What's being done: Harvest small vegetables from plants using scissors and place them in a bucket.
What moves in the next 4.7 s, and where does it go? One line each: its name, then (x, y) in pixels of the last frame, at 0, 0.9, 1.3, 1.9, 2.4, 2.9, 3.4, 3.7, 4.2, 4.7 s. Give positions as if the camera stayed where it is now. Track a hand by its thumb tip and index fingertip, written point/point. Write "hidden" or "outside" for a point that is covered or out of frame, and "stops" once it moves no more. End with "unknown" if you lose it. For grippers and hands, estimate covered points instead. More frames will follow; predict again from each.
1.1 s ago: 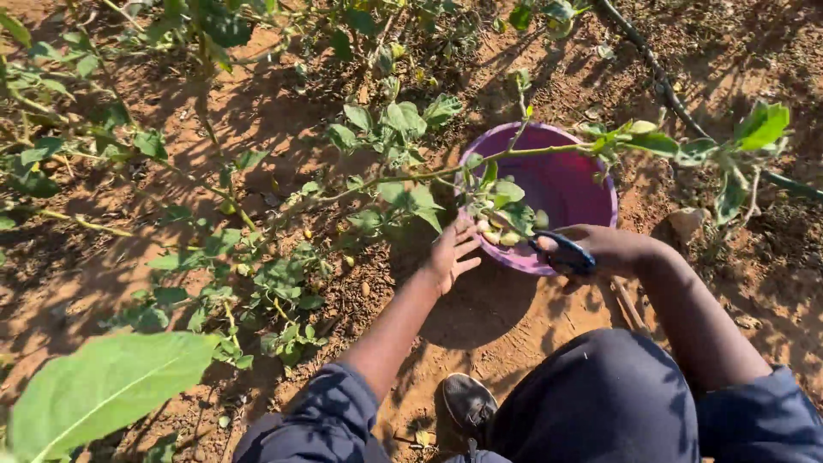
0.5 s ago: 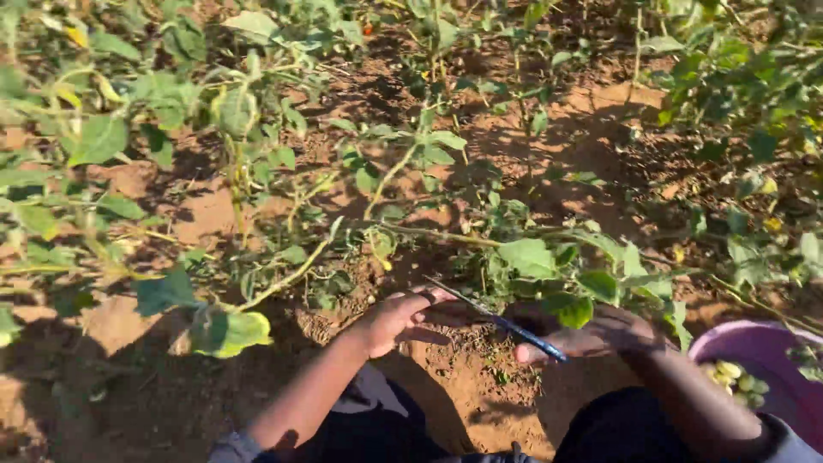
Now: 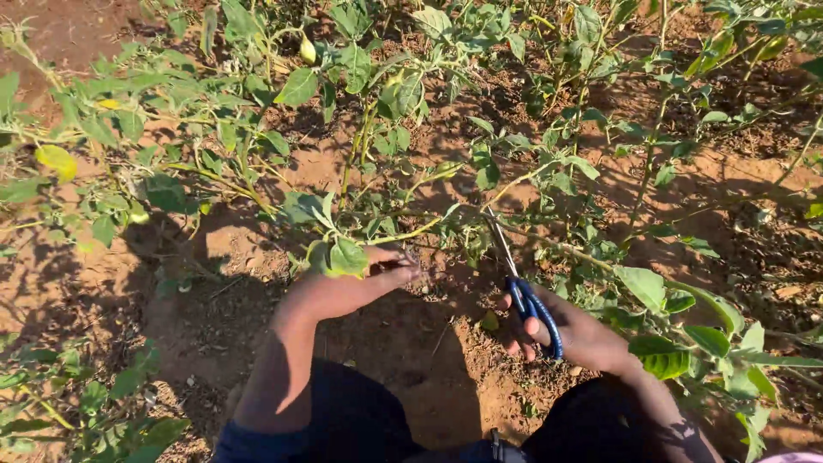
blue-handled scissors: (517, 283) (494, 224) (500, 179) (403, 263) (342, 233) (347, 235) (289, 191) (284, 188) (290, 185) (335, 183)
left hand: (408, 275)/(400, 262) (449, 184)/(452, 157) (259, 185)/(264, 185) (200, 138)/(178, 103) (199, 125)/(202, 109) (171, 133)/(157, 123) (180, 162)/(168, 159) (202, 155)/(186, 162) (232, 162)/(214, 158) (190, 191)/(204, 189)
right hand: (526, 323)/(504, 297) (484, 240)/(481, 224) (495, 193)/(481, 199) (410, 289)/(391, 285) (339, 254)/(362, 270) (341, 265)/(353, 254) (296, 242)/(324, 190) (303, 238)/(321, 177) (297, 215)/(321, 173) (321, 205)/(359, 201)

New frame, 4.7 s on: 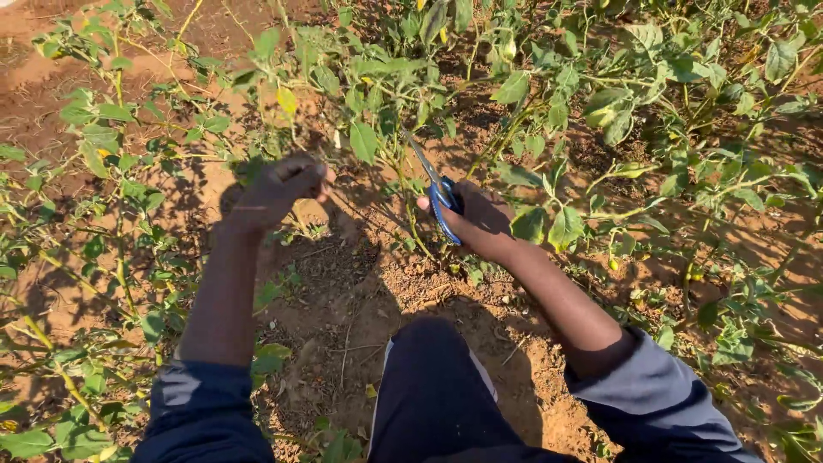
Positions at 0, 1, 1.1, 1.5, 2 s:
blue-handled scissors: (436, 189) (419, 210) (420, 207) (434, 197) (431, 205)
left hand: (319, 174)/(327, 176) (314, 117)/(317, 110) (320, 123)/(294, 132) (366, 121)/(364, 117) (373, 134)/(366, 136)
right hand: (421, 206)/(452, 210) (402, 227)/(425, 246) (406, 222)/(425, 243) (431, 199)/(423, 247) (431, 203)/(423, 249)

